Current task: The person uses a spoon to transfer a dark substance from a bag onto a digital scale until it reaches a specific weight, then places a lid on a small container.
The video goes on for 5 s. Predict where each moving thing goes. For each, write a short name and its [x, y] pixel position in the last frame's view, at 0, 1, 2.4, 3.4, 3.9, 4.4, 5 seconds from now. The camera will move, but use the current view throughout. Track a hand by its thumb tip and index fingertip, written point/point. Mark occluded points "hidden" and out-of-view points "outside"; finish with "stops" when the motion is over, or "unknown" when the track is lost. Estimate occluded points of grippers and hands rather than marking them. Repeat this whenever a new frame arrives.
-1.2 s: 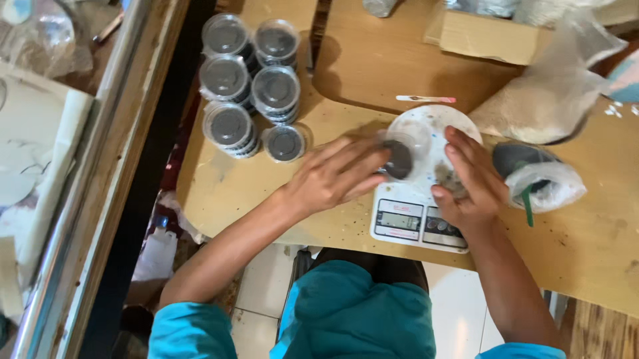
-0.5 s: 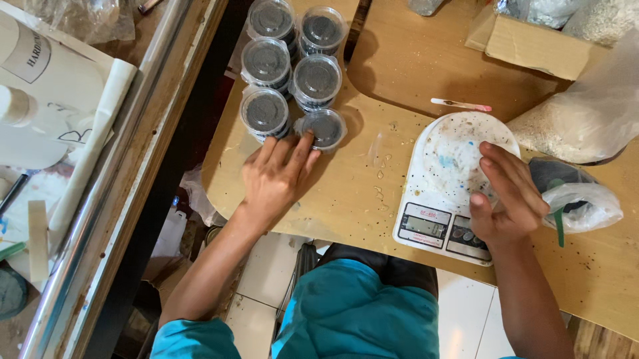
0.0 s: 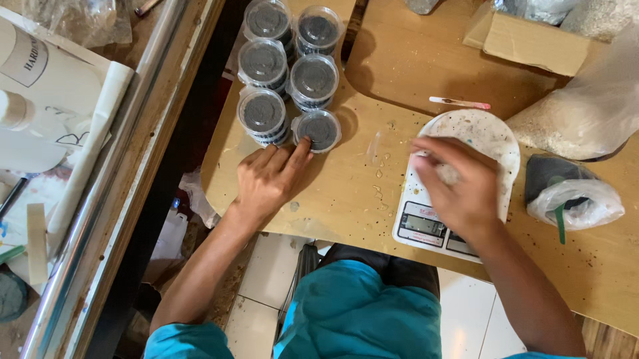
lidded plastic cup of dark powder: [318, 131] [322, 147] [313, 131] [323, 136] stops
left hand: [304, 153]/[306, 144] [298, 154]/[296, 146] [294, 153]/[291, 136] [353, 172]/[347, 177] [376, 142]/[375, 149] [388, 134]/[384, 141] [400, 138]/[395, 146]
right hand: [418, 160]/[414, 140] [336, 133]/[334, 128] [315, 156]/[325, 110] outside outside outside outside

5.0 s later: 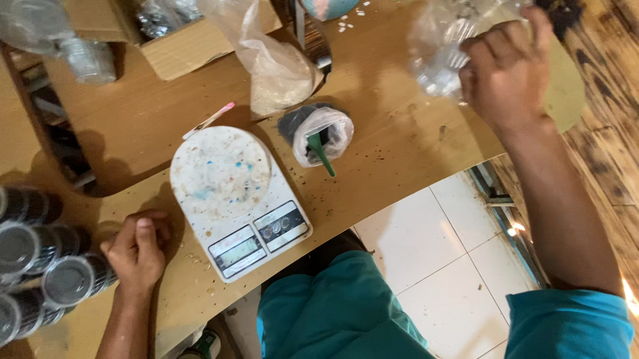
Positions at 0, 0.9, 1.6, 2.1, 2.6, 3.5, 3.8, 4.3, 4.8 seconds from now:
clear plastic cup with hinged lid: [459, 45] [219, 193] [193, 193] [205, 188] [204, 186] [206, 187] [204, 189] [202, 194] [200, 195]
green plastic spoon: [321, 153] [321, 153] [321, 153] [325, 151] [314, 142] [331, 156] [304, 175] [223, 196] [217, 196]
left hand: [142, 219]/[162, 217] [202, 247]/[93, 188] [198, 218]/[127, 186] [217, 214]/[147, 177] [215, 212]/[141, 177] [218, 213]/[144, 175] [217, 214]/[143, 176] [219, 216]/[142, 178] [223, 219]/[139, 176]
right hand: [474, 61]/[463, 50] [245, 194]/[240, 200] [314, 198]/[331, 157] [327, 158]/[325, 156] [312, 145]/[312, 143] [338, 172]/[337, 171] [316, 193]/[313, 190] [242, 209]/[232, 211] [240, 215]/[230, 211]

